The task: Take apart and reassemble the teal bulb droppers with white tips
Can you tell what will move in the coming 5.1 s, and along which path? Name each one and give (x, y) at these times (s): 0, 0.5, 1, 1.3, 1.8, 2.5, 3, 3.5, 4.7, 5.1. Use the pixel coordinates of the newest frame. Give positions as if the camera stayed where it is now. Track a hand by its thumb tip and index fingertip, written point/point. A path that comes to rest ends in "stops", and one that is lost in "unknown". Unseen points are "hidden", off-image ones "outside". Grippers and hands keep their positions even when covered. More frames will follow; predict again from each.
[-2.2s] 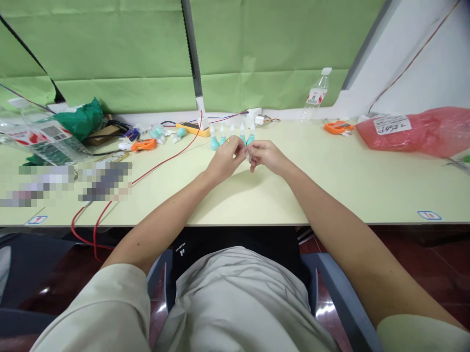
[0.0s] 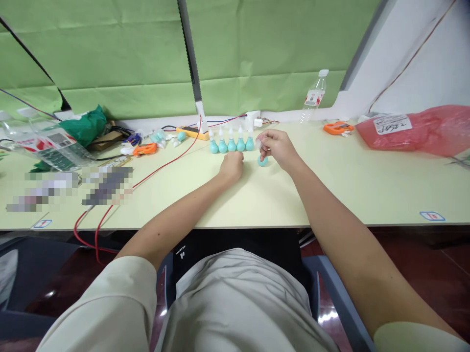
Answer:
white dropper tip: (258, 144) (257, 146) (247, 148) (245, 146) hidden hidden hidden hidden hidden hidden
left hand: (243, 162)/(243, 166) (241, 159)/(245, 161) (246, 153)/(245, 147) (241, 147)/(240, 144) (221, 138)/(215, 136) (219, 145)/(221, 138) (223, 154)/(226, 150) (223, 156)/(231, 151) stops
right hand: (255, 138)/(260, 142) (254, 141)/(258, 144) (246, 149)/(250, 145) (244, 150)/(245, 146) (247, 152)/(248, 149) (252, 152)/(249, 147) (252, 154)/(248, 149) stops

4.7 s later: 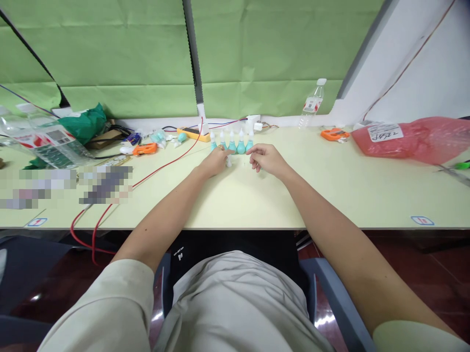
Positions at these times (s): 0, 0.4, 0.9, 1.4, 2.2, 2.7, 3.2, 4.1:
teal dropper bulb: (250, 147) (250, 147) (250, 147) (250, 147) (250, 147) (259, 127) (251, 158) (251, 162)
white dropper tip: (251, 134) (251, 134) (251, 134) (251, 134) (251, 134) (271, 109) (242, 151) (238, 147)
left hand: (226, 158)/(236, 153) (226, 158)/(235, 152) (226, 158)/(234, 152) (225, 161)/(234, 153) (212, 144)/(219, 142) (217, 144)/(223, 142) (243, 145)/(238, 155) (242, 139)/(238, 153)
right hand: (251, 158)/(248, 156) (253, 157)/(249, 154) (253, 156)/(249, 154) (253, 156)/(249, 154) (253, 142)/(255, 135) (264, 120)/(264, 122) (244, 164)/(244, 165) (240, 169)/(247, 172)

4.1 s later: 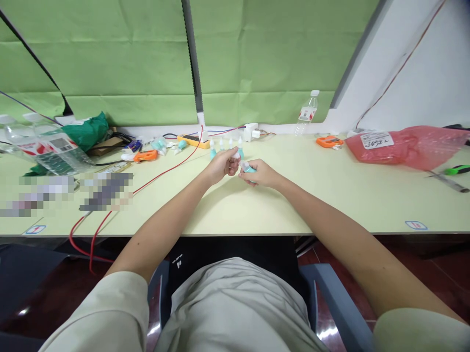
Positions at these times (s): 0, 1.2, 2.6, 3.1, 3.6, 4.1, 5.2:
teal dropper bulb: (250, 169) (258, 158) (255, 162) (255, 160) (260, 157) (265, 153) (266, 152)
white dropper tip: (237, 154) (245, 153) (244, 160) (245, 160) (250, 156) (255, 152) (256, 151)
left hand: (241, 147)/(237, 160) (243, 158)/(244, 150) (251, 162)/(241, 159) (244, 161)/(244, 162) (218, 144)/(219, 143) (225, 153)/(227, 151) unknown
right hand: (239, 176)/(246, 178) (244, 158)/(246, 158) (242, 166)/(245, 164) (243, 162)/(247, 163) (247, 159)/(251, 158) (252, 155)/(255, 152) (253, 154)/(255, 151)

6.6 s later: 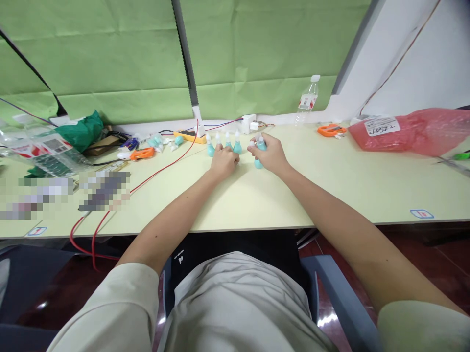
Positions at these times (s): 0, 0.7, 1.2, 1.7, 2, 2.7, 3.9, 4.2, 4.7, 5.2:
teal dropper bulb: (262, 146) (262, 146) (262, 146) (256, 150) (256, 150) (258, 149) (256, 152) (254, 155) (248, 164) (246, 165)
white dropper tip: (252, 145) (252, 145) (251, 145) (244, 150) (242, 151) (217, 161) (221, 163) (222, 165) hidden hidden
left hand: (235, 160)/(237, 163) (235, 160)/(237, 163) (234, 158)/(237, 161) (243, 154)/(242, 151) (243, 152)/(242, 150) (218, 161)/(215, 160) (221, 166)/(222, 165) (218, 160)/(220, 159) (242, 163)/(244, 163) (241, 165)/(241, 166)
right hand: (250, 147)/(252, 145) (250, 148)/(252, 145) (249, 148)/(251, 145) (241, 155)/(244, 150) (241, 155)/(246, 153) (248, 152)/(249, 151) (246, 156)/(247, 156) (244, 159)/(245, 160) (239, 168)/(236, 167) (237, 170)/(244, 174)

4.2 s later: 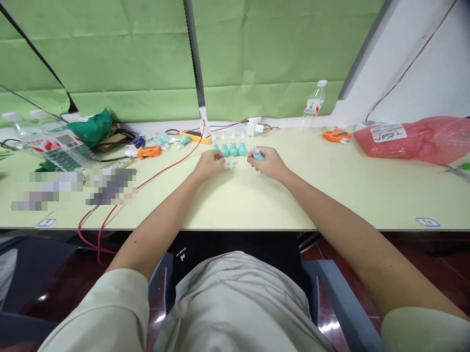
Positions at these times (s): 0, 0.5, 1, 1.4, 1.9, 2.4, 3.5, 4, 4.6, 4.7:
teal dropper bulb: (259, 156) (253, 165) (251, 167) (251, 167) (251, 166) (252, 164) (255, 167) (255, 167) (254, 162) (253, 163)
left hand: (223, 161)/(225, 159) (247, 164)/(249, 164) (246, 166)/(246, 167) (244, 165)/(246, 167) (242, 165)/(246, 165) (241, 164)/(249, 156) (248, 167)/(253, 167) (247, 170)/(254, 170) (245, 161)/(250, 163) (245, 161)/(250, 163)
right hand: (250, 160)/(250, 161) (244, 169)/(241, 168) (242, 171)/(248, 175) (240, 172)/(251, 176) (242, 170)/(249, 174) (244, 170)/(250, 173) (249, 176)/(252, 174) (250, 177)/(252, 176) (246, 170)/(250, 169) (245, 169)/(250, 168)

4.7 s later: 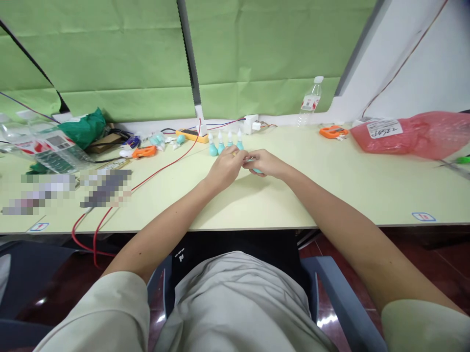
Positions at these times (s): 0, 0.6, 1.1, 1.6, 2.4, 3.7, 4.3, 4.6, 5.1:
teal dropper bulb: (250, 161) (250, 164) (250, 163) (249, 165) (250, 162) (254, 156) (264, 148) stops
left hand: (242, 159)/(247, 161) (240, 164)/(246, 162) (241, 161)/(244, 162) (240, 163)/(241, 166) (236, 158)/(240, 158) (236, 154)/(238, 156) (237, 159)/(237, 161) (237, 162)/(237, 162) (234, 163)/(234, 164)
right hand: (242, 168)/(247, 167) (242, 169)/(244, 169) (243, 168)/(246, 167) (243, 170)/(244, 169) (243, 167)/(248, 169) (250, 160)/(252, 158) (259, 151)/(261, 150) stops

